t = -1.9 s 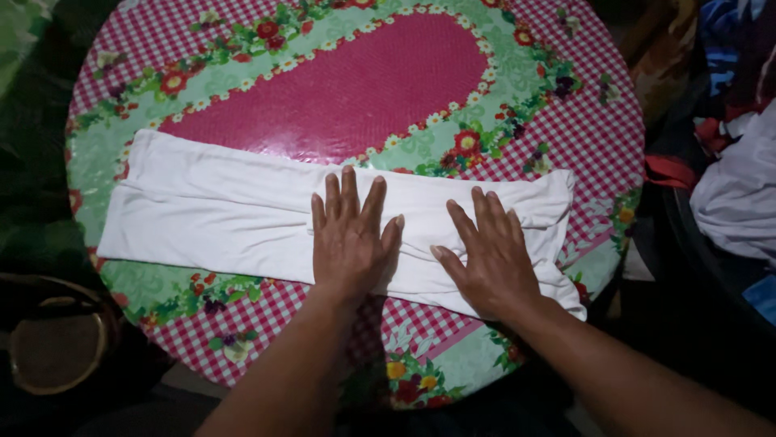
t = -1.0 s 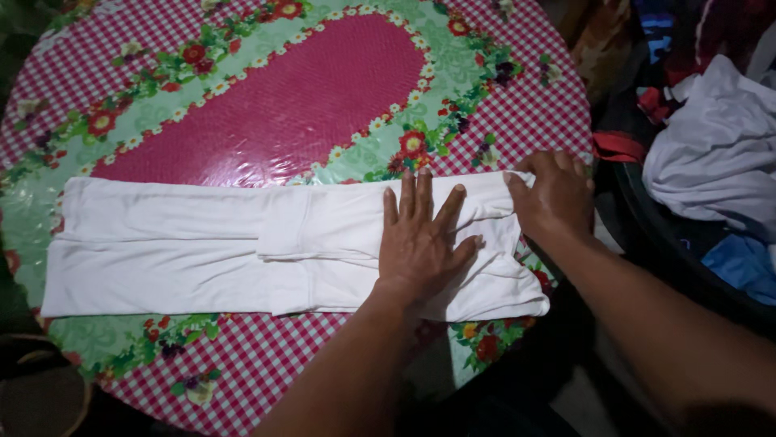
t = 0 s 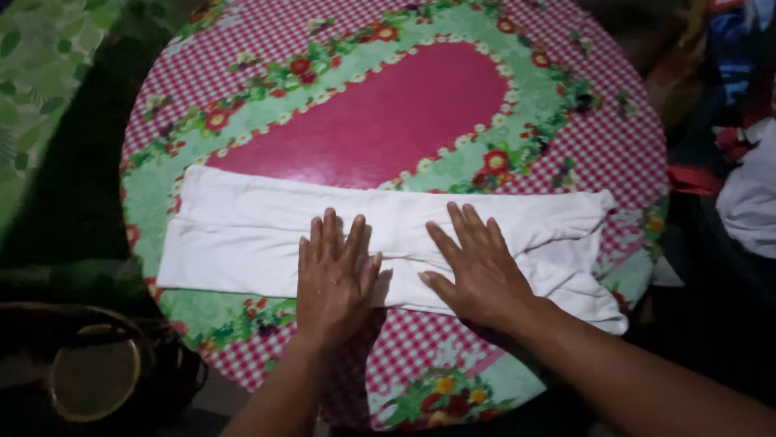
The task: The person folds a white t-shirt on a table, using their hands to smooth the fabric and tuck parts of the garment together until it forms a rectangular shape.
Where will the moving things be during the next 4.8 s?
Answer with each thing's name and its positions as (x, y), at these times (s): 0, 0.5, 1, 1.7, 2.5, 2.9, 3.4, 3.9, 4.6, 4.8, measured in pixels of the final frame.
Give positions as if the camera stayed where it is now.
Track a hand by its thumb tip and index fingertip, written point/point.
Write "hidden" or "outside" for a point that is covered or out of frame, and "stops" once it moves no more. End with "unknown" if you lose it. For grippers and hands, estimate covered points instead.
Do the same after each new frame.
white t-shirt: (388, 249) (388, 249) (388, 249) (388, 249) (419, 247) (401, 249) (467, 252) (489, 251) (486, 246) (484, 241)
left hand: (375, 259)/(355, 217) (289, 252)/(272, 211) (268, 244)/(254, 203) (220, 215)/(198, 209) (227, 202)/(216, 218) (214, 184)/(208, 186) (389, 236)/(381, 231) (388, 279)/(383, 262) (438, 279)/(423, 228) (458, 291)/(444, 235)
right hand: (424, 274)/(429, 221) (373, 266)/(384, 217) (388, 268)/(417, 226) (345, 261)/(364, 218) (345, 267)/(364, 226) (346, 263)/(367, 223) (416, 195)/(391, 213) (444, 221)/(442, 214) (545, 215)/(544, 209) (566, 234)/(563, 232)

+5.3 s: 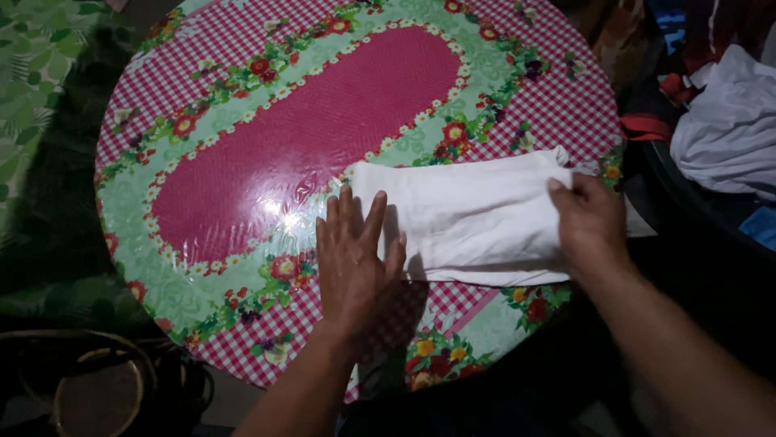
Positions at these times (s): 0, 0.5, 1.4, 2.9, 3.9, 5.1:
white t-shirt: (461, 221) (457, 219) (451, 217) (390, 208) stops
left hand: (401, 240)/(381, 197) (409, 243)/(390, 202) (370, 189)/(357, 200) (317, 264)/(304, 217) (324, 260)/(311, 201) (334, 253)/(314, 193)
right hand: (547, 187)/(549, 186) (525, 189)/(531, 193) (531, 203)/(549, 194) (436, 188)/(470, 194) (378, 209)/(399, 170) (385, 180)/(398, 142)

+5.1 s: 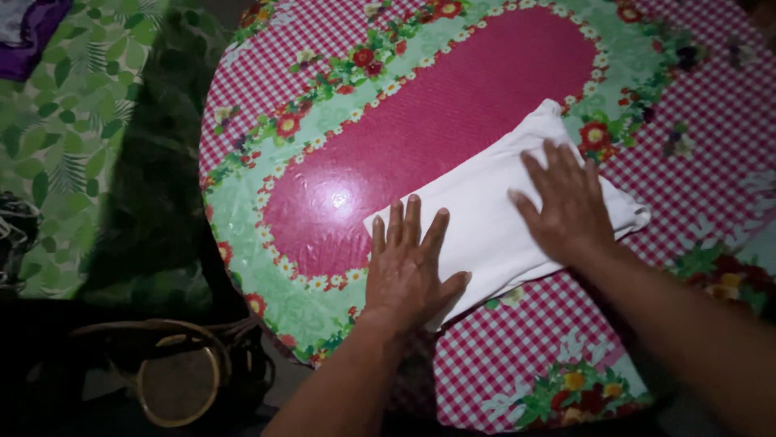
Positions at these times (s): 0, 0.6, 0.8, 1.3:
white t-shirt: (497, 216) (511, 224) (519, 241) (520, 262)
left hand: (467, 277)/(443, 208) (452, 274)/(433, 222) (487, 317)/(456, 270) (442, 335)/(478, 313)
right hand: (515, 195)/(531, 151) (498, 263)/(505, 218) (538, 245)/(537, 207) (504, 352)/(531, 290)

